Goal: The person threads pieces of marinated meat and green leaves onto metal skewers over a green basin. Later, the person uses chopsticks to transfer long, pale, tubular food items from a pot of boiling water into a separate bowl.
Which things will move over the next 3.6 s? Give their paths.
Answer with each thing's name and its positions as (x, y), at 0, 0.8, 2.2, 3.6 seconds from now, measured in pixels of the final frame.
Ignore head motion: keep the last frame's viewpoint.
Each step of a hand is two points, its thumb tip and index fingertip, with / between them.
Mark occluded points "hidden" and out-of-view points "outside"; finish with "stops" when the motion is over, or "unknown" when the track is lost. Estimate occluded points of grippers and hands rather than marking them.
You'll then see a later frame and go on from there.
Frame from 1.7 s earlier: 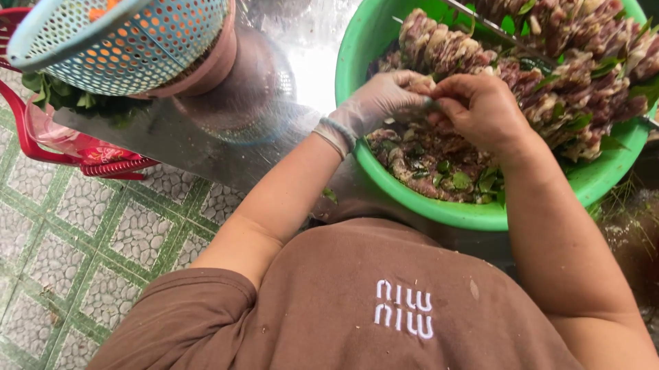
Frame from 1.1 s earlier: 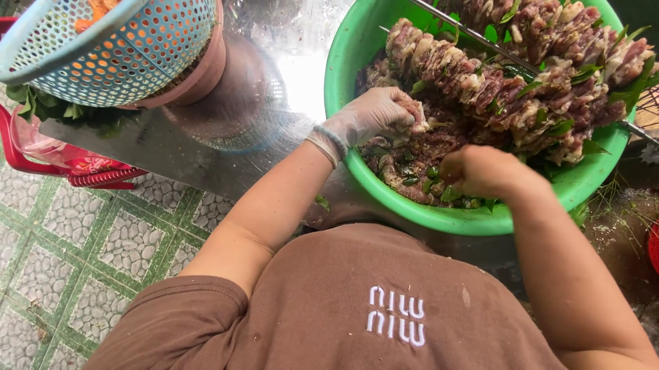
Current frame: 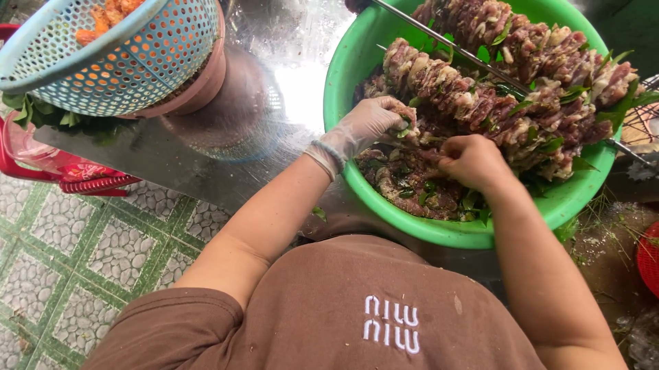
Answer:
marinated meat piece: (409, 123) (426, 114) outside hidden
dark marinated meat chunk: (356, 4) (356, 4) (356, 4) (483, 42)
left hand: (405, 123)/(412, 116) (414, 114)/(431, 107) outside (453, 51)/(441, 51)
right hand: (441, 162)/(443, 153) (442, 119)/(434, 109) (572, 176)/(584, 168) (535, 95)/(555, 72)

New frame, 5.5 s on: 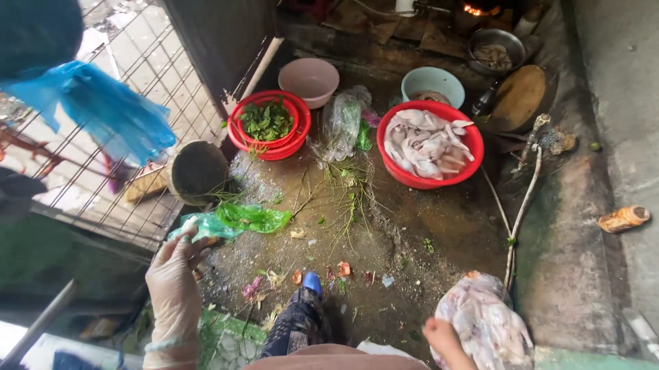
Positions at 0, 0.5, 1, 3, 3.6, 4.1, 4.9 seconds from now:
wooden chopstick: hidden hidden (502, 23) outside outside outside outside
wooden chopstick: hidden hidden (504, 24) outside outside outside outside
left hand: (184, 236)/(191, 227) (256, 132)/(263, 133) (343, 92)/(348, 97) unknown
right hand: (424, 324)/(424, 321) (423, 265)/(422, 264) unknown

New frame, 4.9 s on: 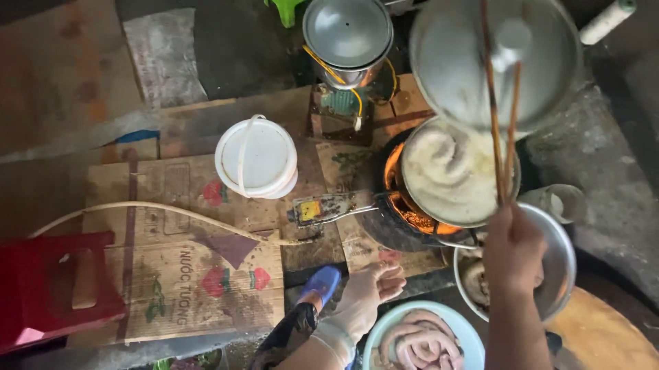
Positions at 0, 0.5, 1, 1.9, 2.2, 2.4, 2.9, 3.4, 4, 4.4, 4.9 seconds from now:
wooden chopstick: (492, 103) (382, 74) (371, 81) (418, 222) (436, 241) (444, 245) (444, 241) (442, 248) (432, 249) stops
wooden chopstick: (512, 134) (401, 91) (397, 94) (529, 206) (530, 207) (530, 208) (543, 228) (555, 224) (545, 192) (522, 177) (497, 210)
metal pot lid with knob: (496, 57) (377, 49) (366, 39) (380, 50) stops
long pale boiled intestine: (458, 193) (458, 193) (458, 193) (458, 193) (458, 193) (458, 193) (458, 193) (510, 155) (520, 161) (514, 160) (494, 171)
left hand: (384, 265)/(396, 266) (387, 268)/(398, 270) (387, 262)/(396, 265) (399, 247)/(409, 245) (412, 256)/(404, 232) (414, 257)/(408, 238) (412, 257)/(411, 240) stops
right hand: (503, 210)/(501, 204) (413, 146)/(412, 151) (412, 158)/(412, 158) (585, 293)/(582, 275) unknown

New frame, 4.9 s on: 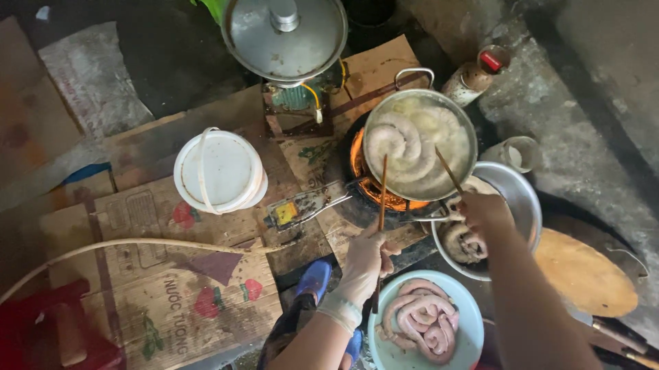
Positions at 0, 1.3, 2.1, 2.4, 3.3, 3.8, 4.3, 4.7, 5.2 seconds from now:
wooden chopstick: (381, 226) (373, 217) (371, 214) (363, 208) (365, 214) (368, 213) (369, 206) (365, 205) (362, 195)
wooden chopstick: (453, 177) (509, 141) outside outside (538, 199) (482, 181) (488, 189) (471, 173) (464, 184)
long pale boiled intestine: (445, 139) (473, 60) (547, 105) (593, 148) (468, 212) stops
coiled pale boiled intestine: (397, 144) (397, 144) (397, 144) (397, 144) (397, 144) (397, 144) (394, 129) (392, 132) (397, 133)
left hand: (379, 235)/(383, 220) (374, 230)/(379, 221) (372, 227)/(377, 219) (364, 221)/(374, 224) (365, 225)/(370, 217) (367, 224)/(374, 217) (368, 222)/(374, 216) (365, 221)/(370, 213) (362, 219)/(364, 210)
right hand: (459, 206)/(454, 208) (512, 219)/(495, 228) (646, 280)/(626, 292) (643, 327)/(620, 337) unknown

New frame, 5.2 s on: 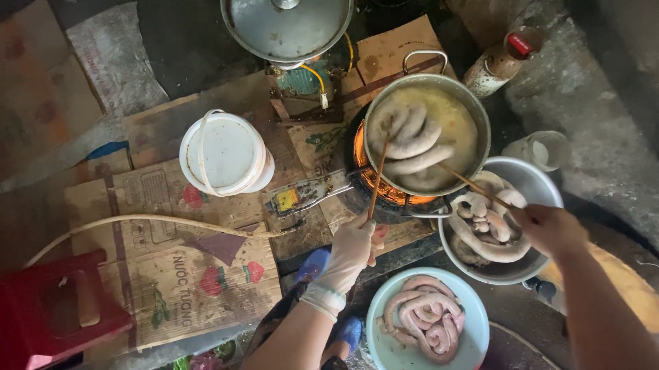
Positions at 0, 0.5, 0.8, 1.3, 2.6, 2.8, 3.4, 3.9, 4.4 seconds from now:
wooden chopstick: (374, 197) (375, 202) (369, 200) (372, 205) (371, 197) (372, 192) (373, 189) (384, 188) (426, 182)
wooden chopstick: (482, 191) (464, 190) (459, 195) (458, 180) (485, 200) (518, 199) outside (510, 232) (575, 261)
coiled pale boiled intestine: (414, 139) (420, 129) (414, 133) (411, 135) (453, 123) (483, 115) (618, 167) (497, 192) (483, 180)
left hand: (373, 222)/(375, 212) (372, 221)/(372, 210) (369, 219)/(371, 209) (372, 222)/(376, 212) (372, 219)/(375, 205) (373, 221)/(374, 207) (373, 219)/(379, 207) (380, 222)/(388, 214) (404, 232)/(407, 229)
right hand: (513, 214)/(518, 216) (482, 214)/(482, 222) (479, 221)/(476, 232) (476, 193)/(482, 205) (495, 240)/(484, 249) (525, 246)/(514, 251) (646, 316)/(627, 324) (524, 262)/(530, 270) (572, 293)/(578, 297)

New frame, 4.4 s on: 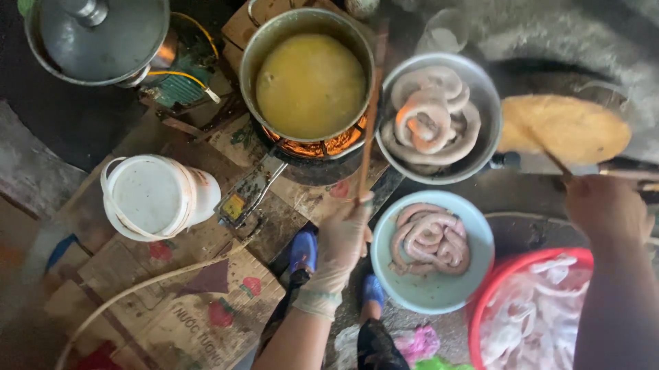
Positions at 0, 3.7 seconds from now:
wooden chopstick: (369, 144) (408, 189)
wooden chopstick: (551, 156) (416, 182)
left hand: (366, 202)/(372, 197) (391, 227)/(392, 238)

